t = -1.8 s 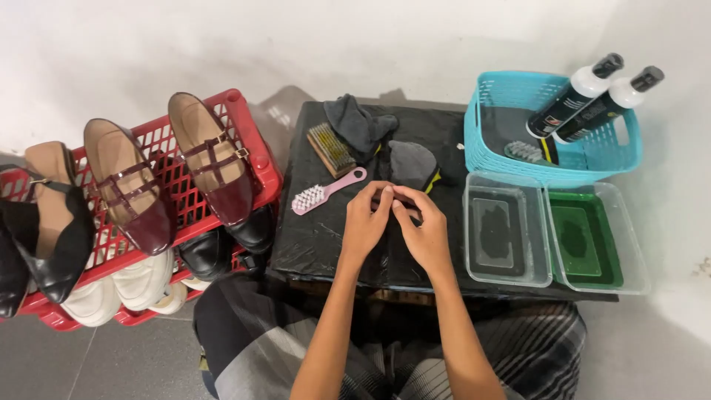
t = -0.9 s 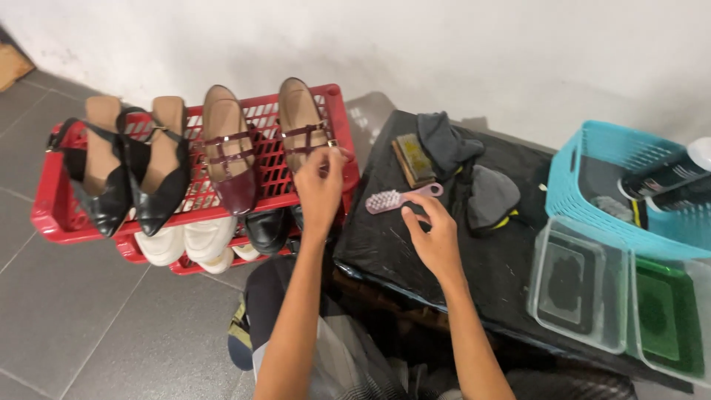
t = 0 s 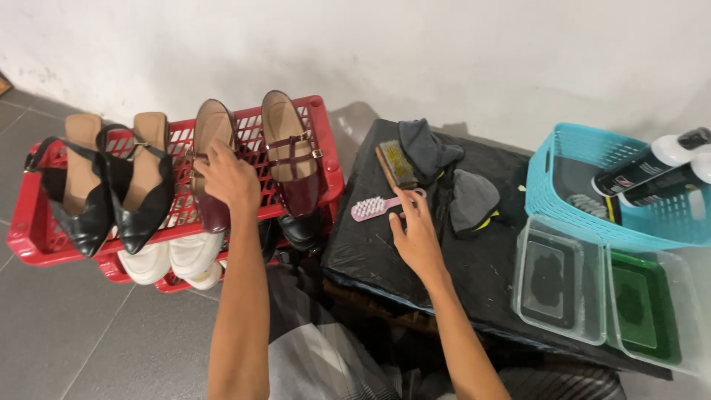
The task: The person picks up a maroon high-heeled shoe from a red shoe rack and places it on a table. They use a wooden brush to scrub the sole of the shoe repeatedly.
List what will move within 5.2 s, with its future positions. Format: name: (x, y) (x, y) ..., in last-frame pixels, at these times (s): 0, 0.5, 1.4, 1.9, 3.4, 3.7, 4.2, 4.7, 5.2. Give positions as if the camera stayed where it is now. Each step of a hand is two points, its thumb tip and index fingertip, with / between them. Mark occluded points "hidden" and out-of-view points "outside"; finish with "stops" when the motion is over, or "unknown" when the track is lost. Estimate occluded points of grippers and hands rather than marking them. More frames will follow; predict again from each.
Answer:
maroon strapped shoe: (214, 161) (209, 142) (387, 160) (417, 171) (441, 223) (446, 218) stops
small pink brush: (386, 204) (386, 204) (403, 238) (480, 205) (544, 201) stops
left hand: (237, 165)/(225, 155) (236, 162)/(223, 160) (391, 181)/(388, 178) (423, 194)/(420, 190) (465, 233)/(457, 220) (454, 229)/(447, 228) (476, 231)/(465, 226) (474, 224)/(459, 226) (474, 230)/(457, 226)
right hand: (393, 215)/(395, 189) (392, 218)/(392, 191) (411, 238)/(418, 237) (470, 216)/(476, 211) (457, 167)/(454, 163) (403, 182)/(416, 185) (408, 192)/(402, 204) (407, 195)/(404, 191) (394, 186)/(399, 185)

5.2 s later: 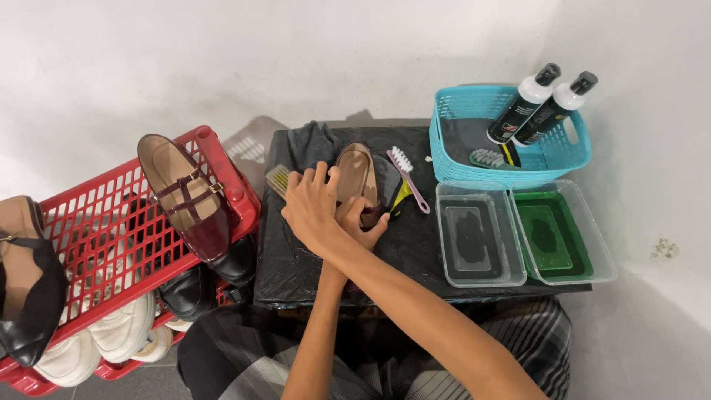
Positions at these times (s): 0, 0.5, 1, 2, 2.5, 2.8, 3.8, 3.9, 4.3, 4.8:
maroon strapped shoe: (358, 207) (360, 207) (354, 210) (338, 211) (342, 212) (343, 211) (336, 211) (335, 212) (328, 212) (329, 214)
wooden scrub brush: (286, 183) (292, 177) (360, 140) (390, 232) stops
light grey cloth with yellow trim: (391, 184) (391, 184) (391, 184) (391, 184) (391, 169) (393, 165) (371, 150) (368, 147) (388, 147) (388, 147)
dark grey cloth: (315, 141) (315, 141) (315, 141) (315, 141) (315, 141) (315, 141) (315, 141) (315, 141) (306, 132) (312, 127)
left hand: (388, 211)/(372, 212) (375, 214)/(362, 224) (381, 214)/(368, 213) (352, 210)/(342, 215) (359, 213)/(350, 217) (360, 214)/(351, 218) (353, 214)/(344, 221) (350, 215)/(341, 224) (343, 216)/(335, 228) (344, 218)/(337, 230)
right hand: (298, 194)/(301, 191) (287, 193)/(305, 174) (364, 159)/(385, 141) (403, 243)/(404, 222) (373, 200)/(391, 178) (376, 185)/(394, 180) (385, 174)/(380, 148) (373, 153)/(370, 136) (352, 168)/(331, 151) (345, 142)/(319, 125)

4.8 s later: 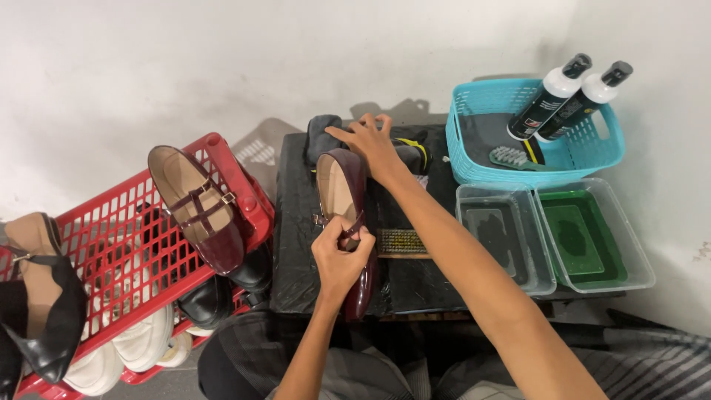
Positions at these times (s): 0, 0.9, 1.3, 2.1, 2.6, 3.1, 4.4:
maroon strapped shoe: (347, 226) (358, 229) (362, 232) (361, 235) (364, 236) (386, 233) (389, 232)
wooden scrub brush: (404, 243) (403, 245) (440, 210) (458, 215) (457, 209) (457, 215) (591, 215)
dark grey cloth: (325, 137) (335, 150) stops
left hand: (362, 229)/(356, 242) (353, 215)/(344, 238) (336, 212)/(336, 239) (352, 218)/(339, 197) (375, 212)/(338, 197) (381, 207)/(360, 192) (372, 223)/(356, 196)
right hand: (359, 147)/(331, 130) (406, 261)/(404, 229) (433, 217)/(435, 198) (453, 208)/(433, 199) (470, 207)/(448, 183) (456, 220)/(445, 186) (609, 233)/(573, 209)

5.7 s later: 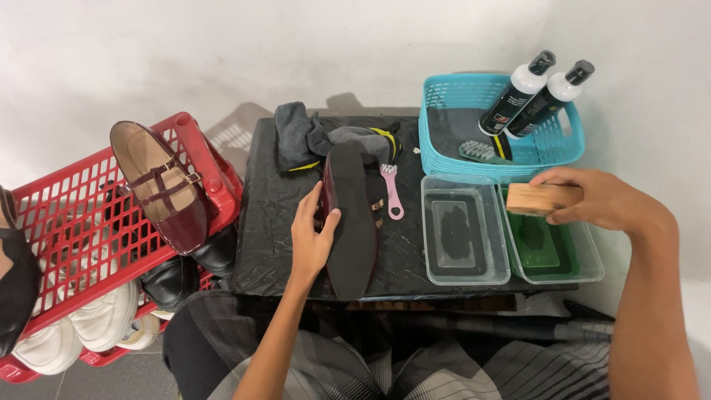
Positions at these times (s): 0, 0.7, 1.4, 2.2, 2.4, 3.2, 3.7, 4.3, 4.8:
wooden scrub brush: (543, 200) (532, 193) (535, 199) (541, 196) (541, 194) (537, 198) (499, 177) (376, 183) (374, 190)
left hand: (334, 209)/(320, 183) (334, 210)/(320, 182) (334, 210)/(320, 182) (332, 209)/(319, 183) (328, 206)/(319, 183) (329, 207)/(320, 183) (319, 204)/(320, 184) (305, 201)/(316, 183) (306, 203)/(317, 185)
right hand: (550, 217)/(531, 191) (533, 209)/(525, 186) (544, 216)/(531, 199) (545, 212)/(536, 194) (548, 211)/(538, 191) (538, 215)/(524, 191) (503, 190)/(493, 159) (378, 203)/(367, 173) (377, 210)/(362, 184)

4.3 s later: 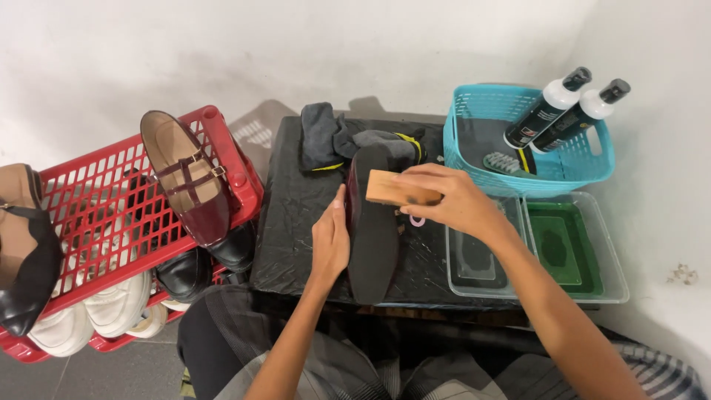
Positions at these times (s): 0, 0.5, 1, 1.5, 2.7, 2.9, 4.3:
left hand: (332, 202)/(341, 185) (333, 204)/(343, 187) (339, 202)/(345, 185) (341, 203)/(348, 187) (342, 191)/(351, 156) (343, 203)/(353, 156) (351, 210)/(353, 159)
right hand: (405, 208)/(396, 178) (403, 216)/(390, 189) (405, 216)/(392, 192) (411, 224)/(395, 198) (413, 210)/(402, 186) (418, 210)/(407, 186) (410, 210)/(398, 178)

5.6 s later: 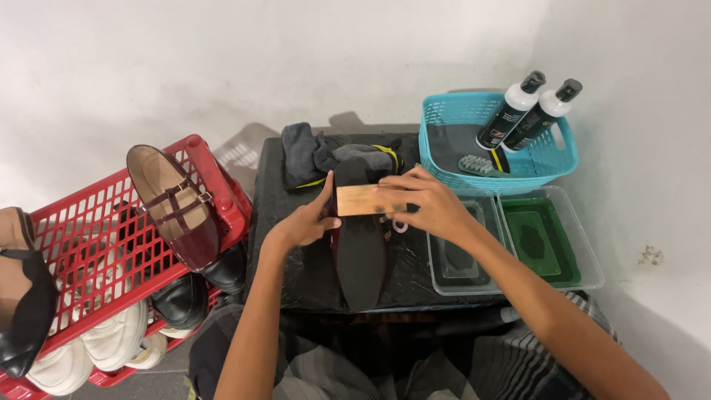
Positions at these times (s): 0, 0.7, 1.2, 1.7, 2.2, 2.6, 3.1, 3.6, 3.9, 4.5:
right hand: (387, 212)/(384, 195) (391, 212)/(379, 189) (384, 215)/(379, 196) (382, 191)/(383, 180) (390, 211)/(380, 193) (385, 213)/(377, 195) (385, 210)/(380, 196) (387, 214)/(379, 195) (385, 207)/(380, 193) (388, 206)/(388, 195)

